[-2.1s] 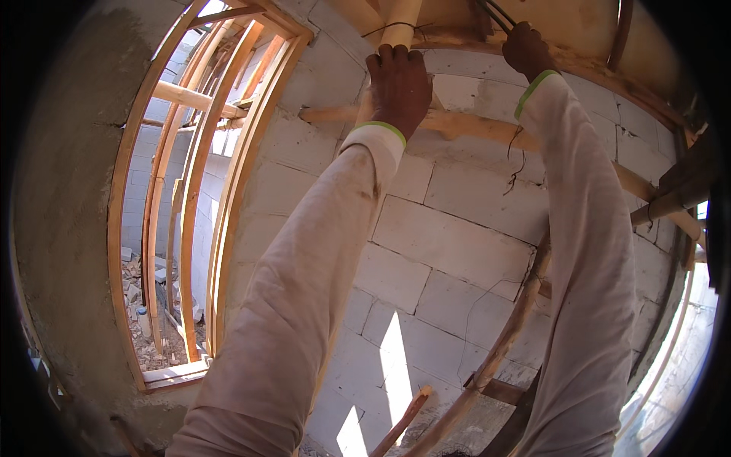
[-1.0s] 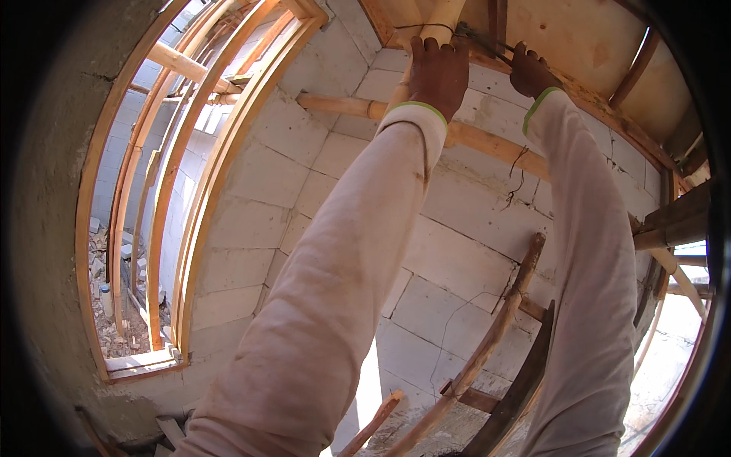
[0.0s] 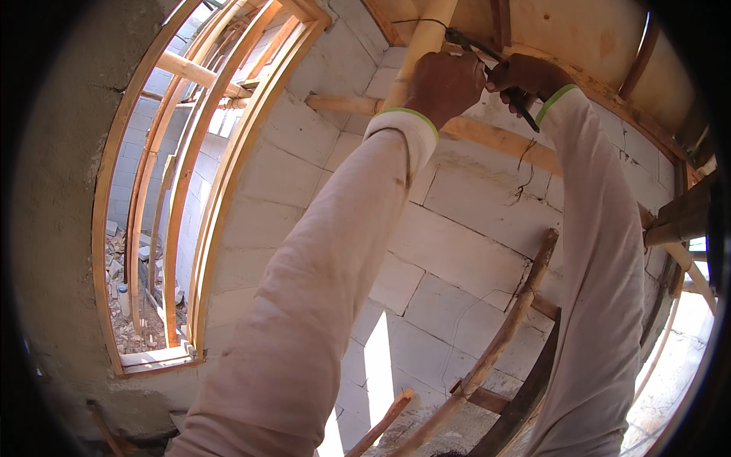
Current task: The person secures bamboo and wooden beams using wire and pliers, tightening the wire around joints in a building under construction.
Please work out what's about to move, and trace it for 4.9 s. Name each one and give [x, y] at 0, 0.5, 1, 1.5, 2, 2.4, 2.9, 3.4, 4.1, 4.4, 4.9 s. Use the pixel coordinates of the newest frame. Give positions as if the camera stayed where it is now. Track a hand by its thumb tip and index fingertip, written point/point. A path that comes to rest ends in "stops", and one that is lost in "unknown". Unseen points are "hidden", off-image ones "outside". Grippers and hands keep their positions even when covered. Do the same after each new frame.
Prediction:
dark metal pincer pliers: [491, 66] [478, 65] [488, 61] [486, 55] [497, 60] [453, 71] [482, 62] [493, 64] [484, 72] [476, 78] [494, 58]
left hand: [472, 74]/[464, 70] [484, 42]/[481, 48] [481, 35]/[485, 45] [491, 40]/[486, 38] [496, 43]/[490, 54] [465, 56]/[464, 67] [484, 56]/[481, 53] [478, 41]/[482, 53] [490, 51]/[486, 59] [477, 57]/[477, 58] [496, 48]/[493, 54]
right hand: [493, 85]/[498, 87] [492, 75]/[493, 64] [498, 75]/[503, 88] [510, 82]/[513, 63] [515, 86]/[513, 91] [458, 100]/[456, 105] [496, 100]/[506, 80] [508, 97]/[497, 90] [500, 97]/[495, 101] [482, 106]/[486, 103] [523, 86]/[500, 70]

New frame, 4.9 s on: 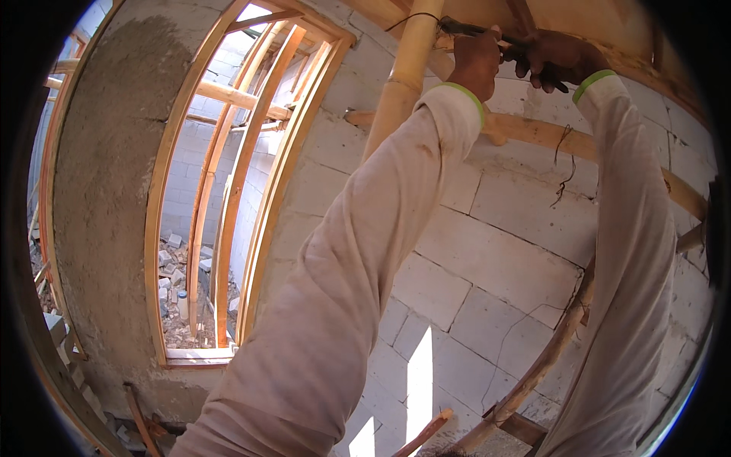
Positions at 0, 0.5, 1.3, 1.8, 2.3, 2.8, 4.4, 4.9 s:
dark metal pincer pliers: [503, 46] [492, 55] [506, 64] [498, 37] [510, 44] [496, 44] hidden [496, 31]
left hand: [499, 33]/[501, 42] [474, 70]/[458, 49] [429, 99]/[397, 60] [429, 99]/[396, 60] [438, 102]/[406, 63] [432, 98]/[399, 60] unknown
right hand: [538, 68]/[515, 58] [515, 76]/[514, 80] [532, 99]/[531, 74] [526, 68]/[526, 36] [551, 68]/[531, 35] [530, 68]/[535, 61] unknown

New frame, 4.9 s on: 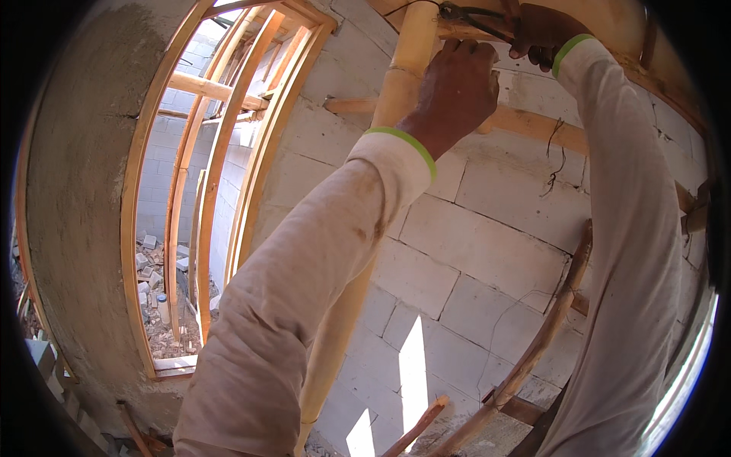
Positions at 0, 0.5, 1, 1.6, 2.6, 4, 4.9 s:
dark metal pincer pliers: [493, 24] [492, 36] [486, 37] [495, 32] [493, 26] [527, 54] outside
left hand: [499, 78]/[483, 52] [476, 8]/[483, 14] [475, 23]/[480, 27] [490, 20]/[495, 27] [485, 20]/[488, 22] [516, 43]/[515, 50] outside
right hand: [520, 57]/[521, 40] [505, 50]/[505, 27] [520, 58]/[520, 37] [530, 61]/[519, 56] [538, 46]/[523, 22] [539, 99]/[554, 56] outside

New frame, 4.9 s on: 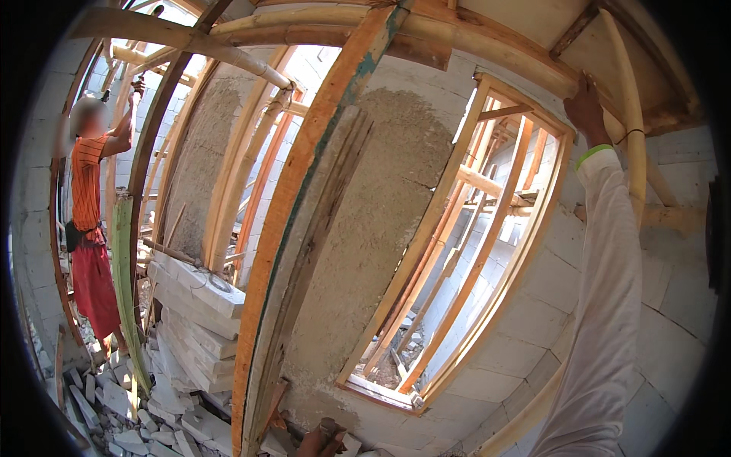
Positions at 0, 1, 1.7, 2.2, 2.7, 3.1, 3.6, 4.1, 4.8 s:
dark metal pincer pliers: [324, 436] [273, 445] [469, 281] [484, 101] [472, 10] [480, 4] [466, 4] outside [444, 16]
left hand: [339, 429]/[344, 428] [274, 444]/[295, 444] [269, 311]/[253, 285] [288, 341]/[270, 296] [285, 342]/[269, 292] [286, 343]/[268, 293] [361, 70]/[348, 57] outside outside/[448, 2]
right hand: [570, 101]/[582, 72] outside [448, 319]/[456, 292] [478, 108]/[483, 117] [516, 41]/outside [512, 11]/outside [481, 9]/[500, 14] outside [435, 29]/[458, 37]

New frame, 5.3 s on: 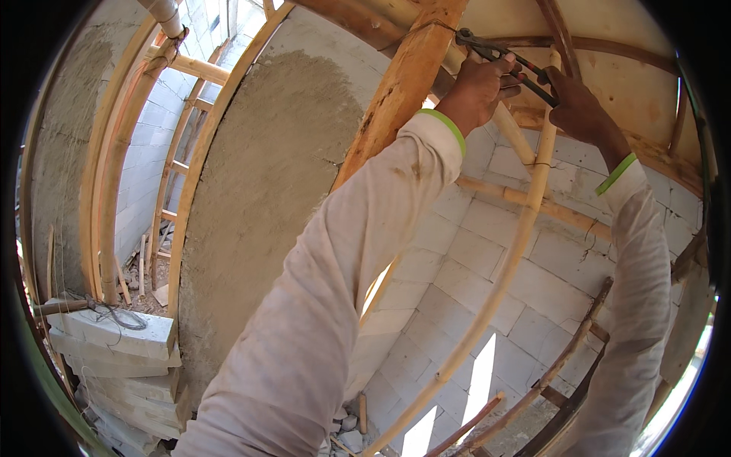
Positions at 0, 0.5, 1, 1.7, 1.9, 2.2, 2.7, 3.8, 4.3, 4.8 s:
dark metal pincer pliers: [516, 67] [483, 86] [512, 80] [509, 72] [488, 84] [479, 85] [503, 78] [496, 75] [488, 81] [503, 71]
left hand: [508, 58]/[507, 61] [495, 65]/[490, 70] [501, 51]/[500, 62] [507, 49]/[497, 60] [503, 65]/[487, 73] [498, 75]/[478, 75] [512, 80]/[477, 67] [508, 82]/[485, 78] [504, 91]/[487, 89] [514, 93]/[470, 69]
right hand: [554, 110]/[546, 83] [491, 143]/[512, 110] [551, 124]/[520, 116] [535, 115]/[539, 76] [508, 136]/[520, 107] [489, 139]/[506, 113] [526, 123]/[528, 100] [518, 113]/[525, 99] [503, 125]/[517, 112] [531, 116]/[531, 110]

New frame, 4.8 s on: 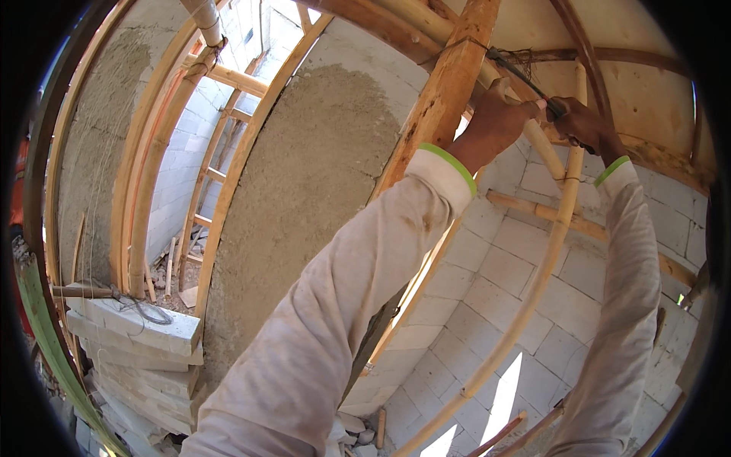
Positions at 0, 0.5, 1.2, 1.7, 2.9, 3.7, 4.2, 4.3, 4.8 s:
dark metal pincer pliers: [531, 85] [531, 90] [485, 305] [463, 312] [530, 85] [533, 71] [528, 79] [531, 75] [537, 75]
left hand: [542, 105]/[501, 83] [533, 108]/[506, 91] [502, 44]/[496, 29] [478, 22]/[473, 28] [472, 24]/[472, 19] [487, 25]/[491, 20] [537, 85]/[521, 70] [550, 92]/[538, 92] [540, 60]/[544, 76]
right hand: [559, 128]/[559, 122] [566, 130]/[560, 89] [474, 340]/[492, 304] [446, 348]/[461, 313] [554, 115]/[560, 77] [563, 91]/[564, 62] [562, 99]/[558, 95] [563, 97]/[561, 98] [573, 110]/[572, 111]

